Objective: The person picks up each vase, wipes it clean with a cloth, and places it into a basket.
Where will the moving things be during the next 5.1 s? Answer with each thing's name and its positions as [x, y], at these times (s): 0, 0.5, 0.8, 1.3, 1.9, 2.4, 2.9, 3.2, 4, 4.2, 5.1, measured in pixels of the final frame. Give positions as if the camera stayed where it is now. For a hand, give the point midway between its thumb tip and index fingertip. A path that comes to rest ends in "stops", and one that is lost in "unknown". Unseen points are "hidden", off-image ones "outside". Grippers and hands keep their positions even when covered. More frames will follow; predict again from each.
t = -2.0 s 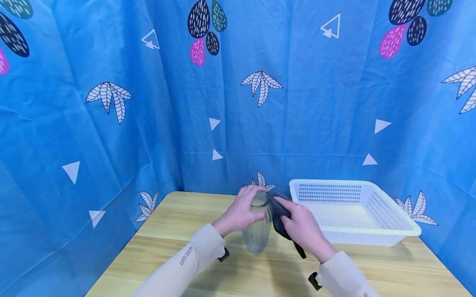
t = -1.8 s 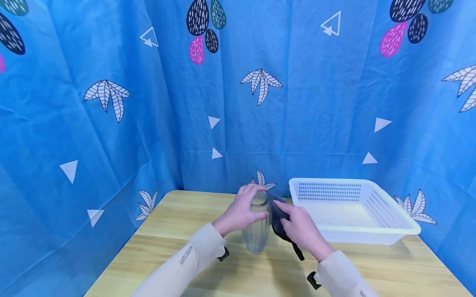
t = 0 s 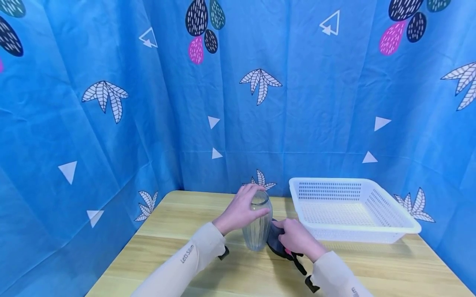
dark gray and pink cleaning cloth: [277, 240] [280, 230] [281, 221] [278, 238] [283, 228] [282, 226] [279, 242] [281, 232] [279, 234] [277, 243] [283, 220]
right hand: [274, 229] [276, 220] [276, 212] [274, 227] [279, 218] [277, 216] [275, 231] [278, 221] [275, 222] [274, 230] [277, 210]

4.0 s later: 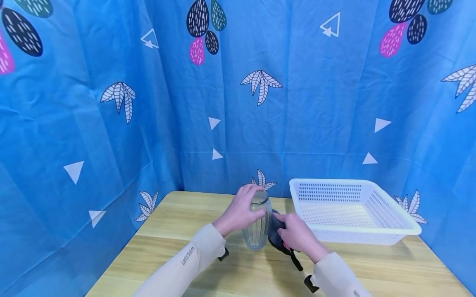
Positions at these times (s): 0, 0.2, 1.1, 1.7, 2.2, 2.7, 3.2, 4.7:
dark gray and pink cleaning cloth: [277, 233] [275, 242] [280, 220] [275, 241] [277, 231] [279, 219] [276, 240] [274, 241]
right hand: [273, 222] [272, 230] [275, 210] [272, 230] [274, 220] [274, 209] [272, 228] [271, 229]

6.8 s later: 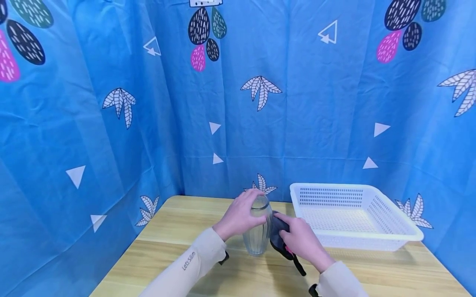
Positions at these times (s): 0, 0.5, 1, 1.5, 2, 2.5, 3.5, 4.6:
dark gray and pink cleaning cloth: [279, 236] [279, 228] [276, 248] [278, 238] [278, 239] [275, 249] [276, 244] [277, 228]
right hand: [275, 223] [275, 217] [271, 234] [274, 225] [273, 226] [271, 235] [271, 231] [273, 218]

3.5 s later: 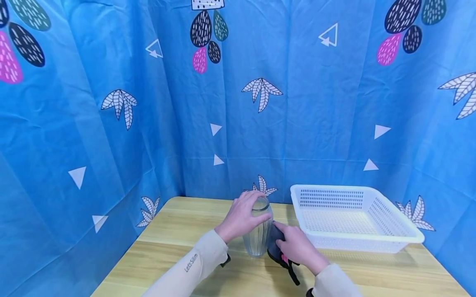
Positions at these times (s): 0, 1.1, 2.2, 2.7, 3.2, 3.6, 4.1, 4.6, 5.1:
dark gray and pink cleaning cloth: [276, 245] [277, 229] [279, 226] [278, 240] [277, 245] [281, 225] [278, 243] [278, 244] [280, 225]
right hand: [271, 232] [273, 219] [275, 214] [273, 226] [272, 229] [275, 213] [273, 231] [274, 229] [275, 215]

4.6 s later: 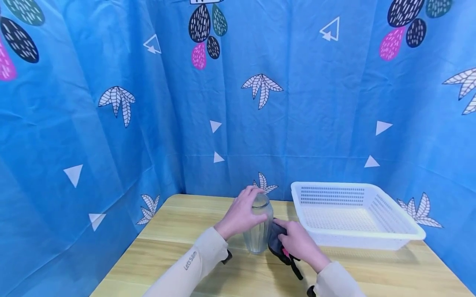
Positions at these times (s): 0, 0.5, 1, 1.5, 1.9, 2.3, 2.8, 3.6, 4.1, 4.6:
dark gray and pink cleaning cloth: [277, 242] [279, 222] [276, 245] [281, 224] [277, 235] [276, 244] [281, 223] [277, 244] [280, 225] [278, 229]
right hand: [274, 227] [275, 213] [272, 233] [276, 212] [273, 222] [273, 231] [276, 211] [273, 233] [276, 211] [275, 217]

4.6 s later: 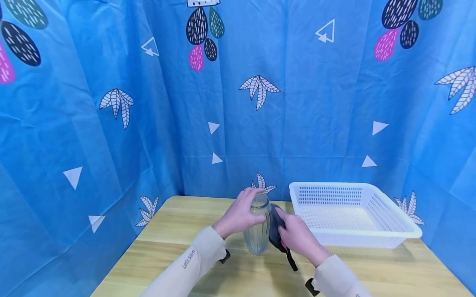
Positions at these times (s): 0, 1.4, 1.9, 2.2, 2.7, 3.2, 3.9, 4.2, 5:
dark gray and pink cleaning cloth: [277, 229] [278, 236] [278, 240] [279, 227] [278, 225] [277, 245] [280, 217] [277, 235] [279, 227]
right hand: [274, 217] [274, 221] [274, 225] [276, 214] [275, 213] [273, 232] [275, 207] [273, 221] [275, 214]

